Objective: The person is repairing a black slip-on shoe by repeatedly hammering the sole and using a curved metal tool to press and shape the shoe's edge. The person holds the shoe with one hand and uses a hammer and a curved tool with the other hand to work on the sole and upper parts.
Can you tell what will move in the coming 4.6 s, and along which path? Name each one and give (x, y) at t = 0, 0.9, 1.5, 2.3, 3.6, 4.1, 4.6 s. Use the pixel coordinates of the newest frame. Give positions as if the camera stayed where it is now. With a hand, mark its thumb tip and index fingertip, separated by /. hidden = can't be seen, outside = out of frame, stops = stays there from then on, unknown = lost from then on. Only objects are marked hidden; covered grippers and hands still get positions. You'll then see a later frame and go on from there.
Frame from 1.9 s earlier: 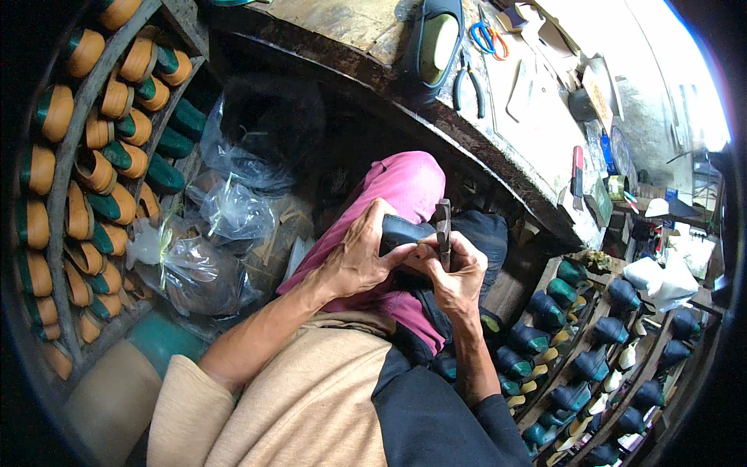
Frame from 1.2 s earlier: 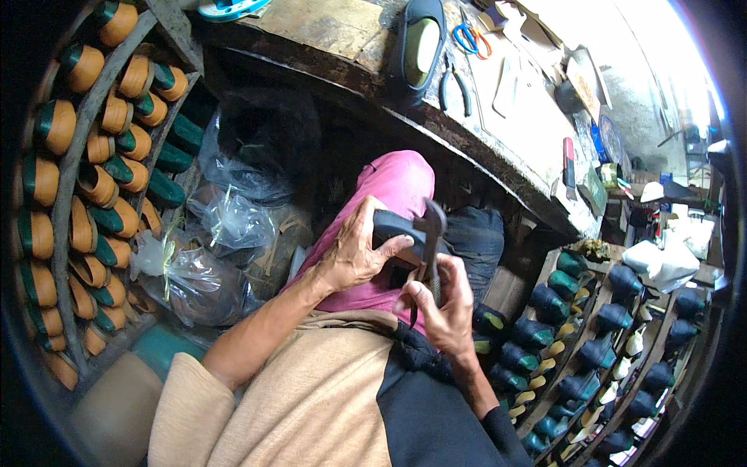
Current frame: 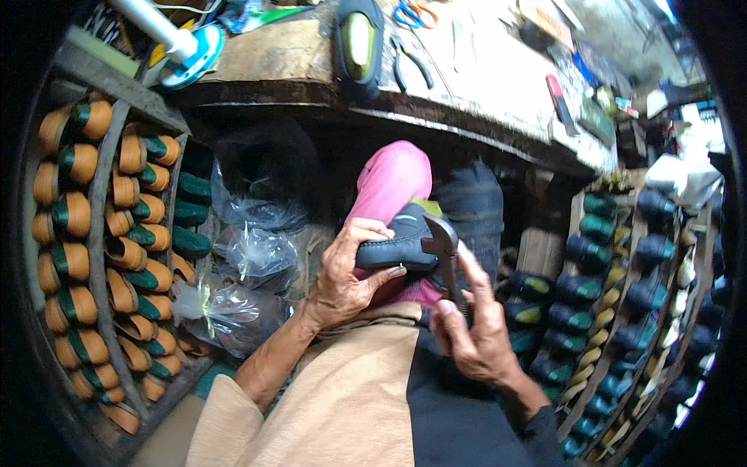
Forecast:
black slip-on shoe on a green last: (403, 243) (441, 238) (451, 245) (454, 237) (458, 236) (445, 236) (446, 233)
curved metal lasting pliers: (448, 266) (485, 263) (497, 299) (512, 241) (490, 283) (519, 90) (490, 68)
left hand: (401, 270)/(384, 238) (459, 274)/(440, 218) (472, 248)/(464, 195) (468, 245)/(457, 191) (491, 220)/(484, 198) (478, 200)/(459, 191) (477, 200)/(458, 190)
right hand: (442, 310)/(454, 255) (482, 286)/(496, 239) (482, 315)/(488, 327) (509, 262)/(530, 268) (481, 300)/(489, 321) (508, 106)/(512, 109) (496, 86)/(506, 84)

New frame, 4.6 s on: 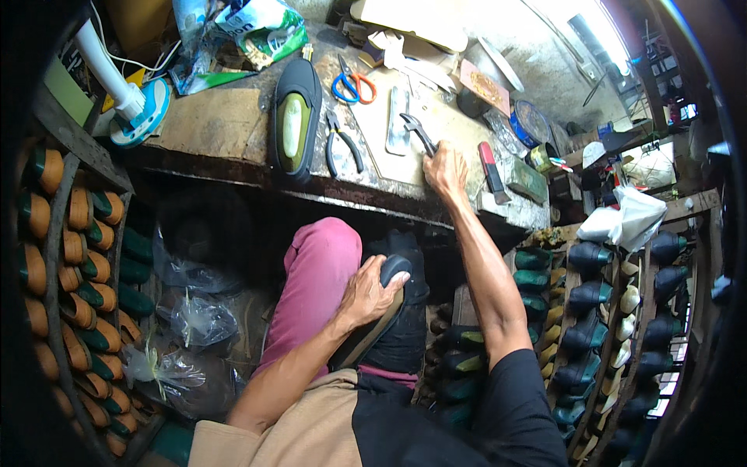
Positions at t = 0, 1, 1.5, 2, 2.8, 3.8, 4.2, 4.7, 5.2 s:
black slip-on shoe on a green last: (376, 307) (382, 312) (380, 313) (379, 312) (339, 310) (356, 299) (350, 297) (355, 300) (357, 301)
curved metal lasting pliers: (424, 139) (425, 261) (440, 292) (420, 299) (422, 349) (379, 351) (372, 345) (354, 329) (352, 329)
left hand: (405, 276)/(386, 265) (407, 285)/(393, 268) (410, 281)/(393, 267) (408, 282)/(394, 272) (308, 310)/(297, 273) (325, 289)/(311, 265) (323, 289)/(308, 266) (324, 294)/(313, 275) (325, 305)/(317, 281)
right hand: (428, 157)/(438, 154) (404, 278)/(405, 279) (429, 317)/(447, 285) (421, 325)/(432, 292) (416, 367)/(429, 354) (382, 366)/(390, 358) (365, 364)/(365, 364) (351, 346)/(334, 349) (346, 347)/(338, 357)

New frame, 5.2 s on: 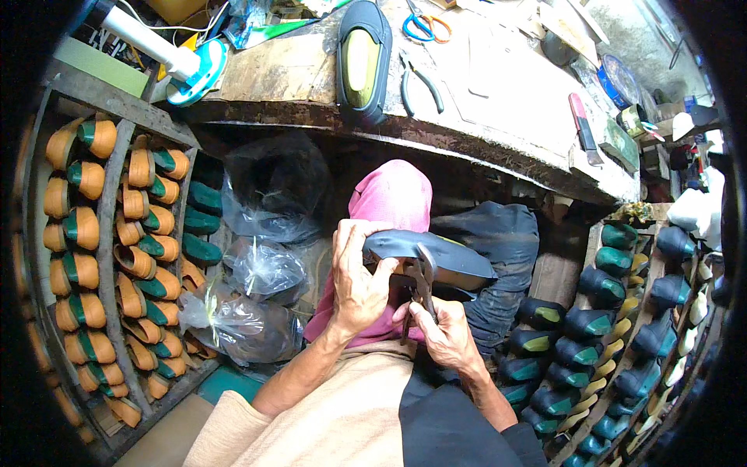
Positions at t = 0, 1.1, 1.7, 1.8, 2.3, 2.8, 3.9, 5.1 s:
black slip-on shoe on a green last: (430, 257) (433, 257) (438, 244) (437, 248) (428, 268) (436, 270) (427, 245) (422, 236)
curved metal lasting pliers: (421, 288) (435, 301) (431, 278) (423, 275) (417, 309) (433, 303) (520, 87) (441, 211)
left hand: (394, 258)/(387, 230) (411, 271)/(376, 221) (400, 251)/(393, 211) (396, 251)/(394, 208) (413, 272)/(385, 246) (423, 303)/(397, 269) (410, 233)/(387, 215) (419, 240)/(399, 212)
right hand: (411, 307)/(401, 318) (420, 319)/(429, 308) (413, 294)/(420, 291) (410, 293)/(417, 287) (418, 339)/(421, 333) (437, 326)/(437, 332) (519, 103)/(530, 91) (428, 235)/(433, 233)

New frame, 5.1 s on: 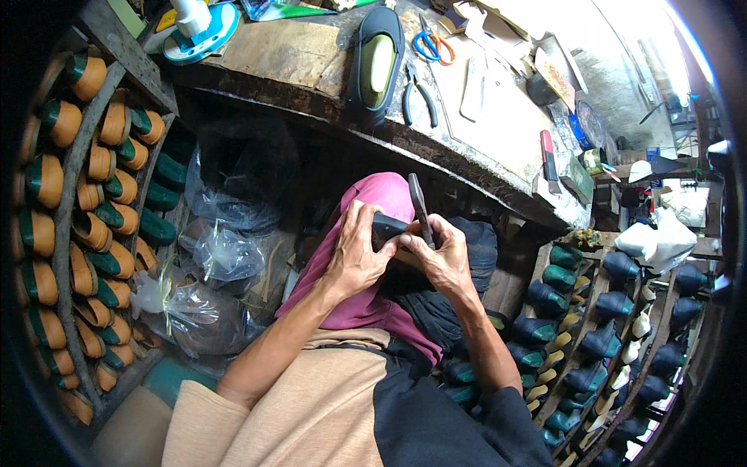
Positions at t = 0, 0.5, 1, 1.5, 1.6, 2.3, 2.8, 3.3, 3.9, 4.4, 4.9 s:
black slip-on shoe on a green last: (399, 236) (417, 249) (406, 248) (413, 248) (408, 249) (407, 247) (417, 256) (420, 259) (414, 248) (408, 249) (414, 251)
curved metal lasting pliers: (421, 215) (412, 247) (429, 240) (403, 246) (424, 248) (434, 339) (414, 304) (412, 295) (395, 280) (408, 302) (402, 257)
left hand: (395, 240)/(381, 211) (399, 241)/(378, 212) (387, 236)/(372, 209) (388, 242)/(375, 213) (388, 243)/(376, 214) (381, 248)/(383, 205) (381, 264)/(384, 225) (388, 266)/(385, 232) (381, 257)/(381, 215) (390, 247)/(373, 217) (393, 251)/(378, 220)
right hand: (407, 235)/(411, 234) (405, 263)/(404, 266) (405, 263)/(400, 261) (391, 273)/(393, 265) (401, 281)/(403, 266) (426, 355)/(444, 358) (407, 322)/(421, 339) (410, 322)/(425, 325) (393, 304)/(403, 305) (399, 321)/(404, 333) (401, 279)/(407, 284)

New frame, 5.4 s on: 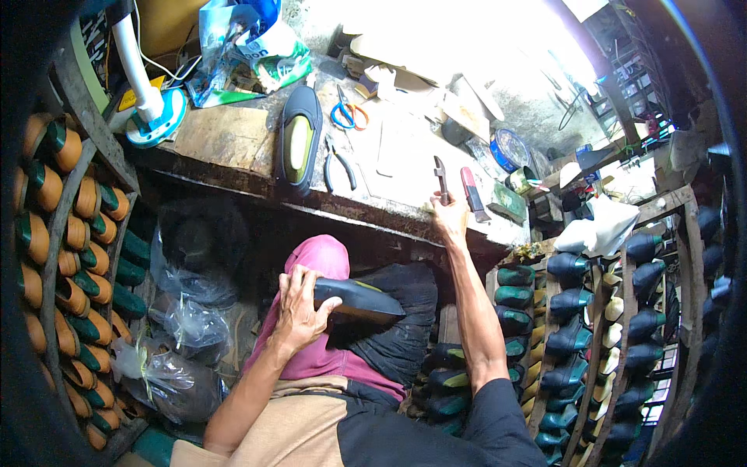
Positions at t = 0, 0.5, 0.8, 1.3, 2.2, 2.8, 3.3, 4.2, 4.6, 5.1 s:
curved metal lasting pliers: (442, 187) (423, 168) (424, 169) (376, 265) (375, 272) (439, 184) (407, 186) (367, 273) (371, 310) (377, 317)
right hand: (433, 198)/(437, 196) (427, 185)/(431, 177) (424, 185)/(435, 179) (363, 288)/(365, 295) (356, 290)/(361, 297) (428, 201)/(431, 203) (404, 210)/(407, 206) (352, 293)/(355, 292) (362, 339)/(372, 322) (352, 333)/(359, 316)

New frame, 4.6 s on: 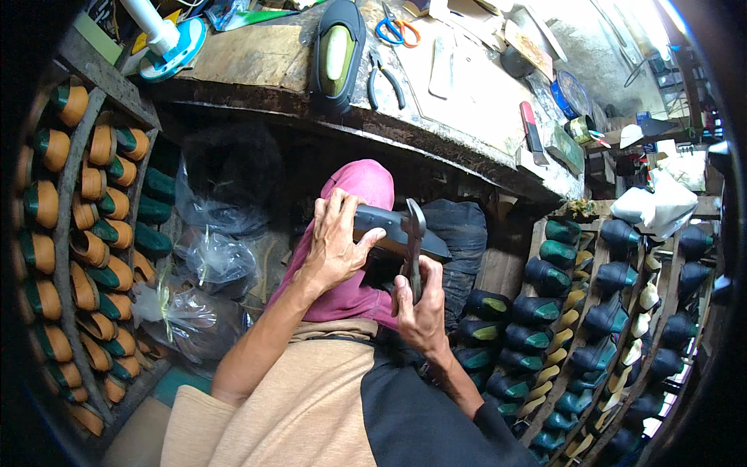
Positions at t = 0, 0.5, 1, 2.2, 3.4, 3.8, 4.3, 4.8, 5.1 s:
black slip-on shoe on a green last: (393, 231) (393, 234) (398, 241) (375, 219) (364, 226) (366, 221) (341, 239) (376, 231) (402, 239)
curved metal lasting pliers: (413, 249) (419, 258) (470, 200) (501, 145) stops
cobbler's hammer: hidden hidden hidden hidden (417, 245) (432, 251) (371, 195) (452, 263) (455, 280)
left hand: (376, 233)/(363, 204) (374, 231)/(358, 203) (372, 247)/(361, 208) (350, 269)/(349, 216) (346, 274)/(336, 224) (346, 271)/(338, 223) (336, 263)/(324, 214) (361, 277)/(353, 226) (398, 291)/(402, 245)
right hand: (398, 280)/(412, 262) (388, 274)/(399, 255) (451, 217)/(460, 212) (440, 192)/(441, 196) (424, 268)/(410, 255) (423, 258)/(405, 251) (397, 219)/(402, 216) (440, 270)/(420, 293) (463, 294)/(439, 296)

